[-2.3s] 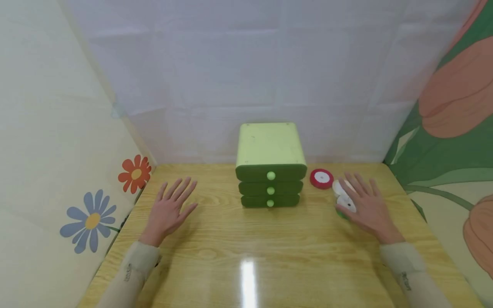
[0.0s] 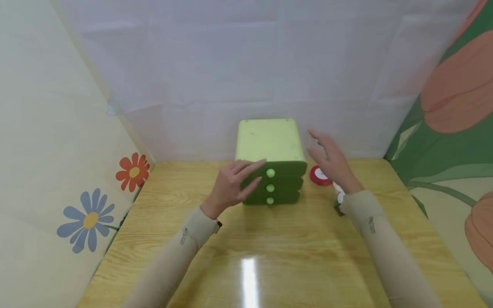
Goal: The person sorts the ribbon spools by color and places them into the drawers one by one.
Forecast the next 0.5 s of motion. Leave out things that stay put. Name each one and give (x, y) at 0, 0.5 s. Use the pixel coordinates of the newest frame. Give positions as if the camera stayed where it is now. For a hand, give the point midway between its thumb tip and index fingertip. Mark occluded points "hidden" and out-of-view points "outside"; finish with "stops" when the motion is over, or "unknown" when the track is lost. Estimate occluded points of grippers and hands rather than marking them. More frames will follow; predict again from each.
left hand: (255, 169) (265, 178)
right hand: (299, 139) (276, 130)

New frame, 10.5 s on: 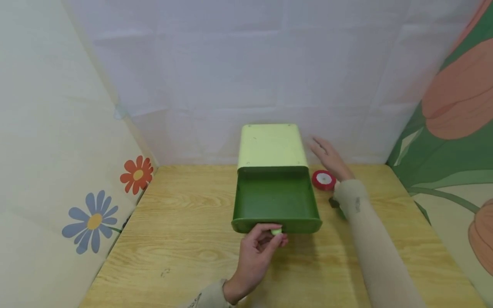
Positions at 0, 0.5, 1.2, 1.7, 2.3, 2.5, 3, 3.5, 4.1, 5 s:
red ribbon spool: (324, 179) (324, 179) (323, 179) (322, 179) (320, 170) (319, 167) (320, 159) (316, 158) (292, 173) (274, 192)
right hand: (303, 141) (312, 166) (312, 181) (311, 181) (308, 171) (309, 165) (314, 154) (310, 154) (285, 172) (265, 193)

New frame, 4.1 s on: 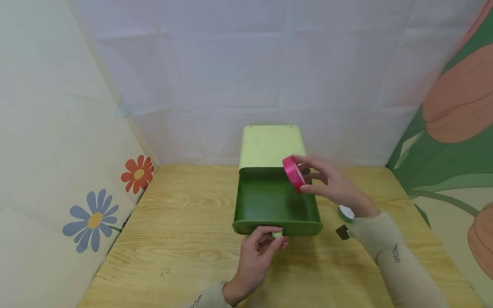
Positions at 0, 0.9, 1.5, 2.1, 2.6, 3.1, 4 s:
red ribbon spool: (294, 174) (276, 193) (274, 201) stops
green top drawer with round knob: (277, 204) (278, 205) (278, 205) (278, 205) (278, 204) (277, 200) (275, 186)
left hand: (275, 235) (275, 235) (275, 234) (275, 236) (276, 235) (275, 228) (274, 198)
right hand: (287, 173) (266, 194) (264, 201) (265, 197) (281, 143) stops

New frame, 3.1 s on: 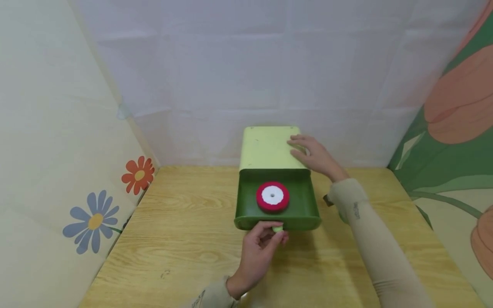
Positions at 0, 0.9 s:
green top drawer with round knob: (277, 202) (276, 188)
left hand: (275, 230) (274, 200)

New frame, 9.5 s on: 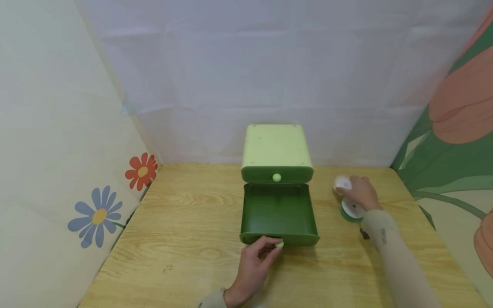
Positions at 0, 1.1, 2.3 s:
cream ribbon spool: (344, 186) (328, 187) (280, 215)
right hand: (335, 185) (321, 185) (269, 215)

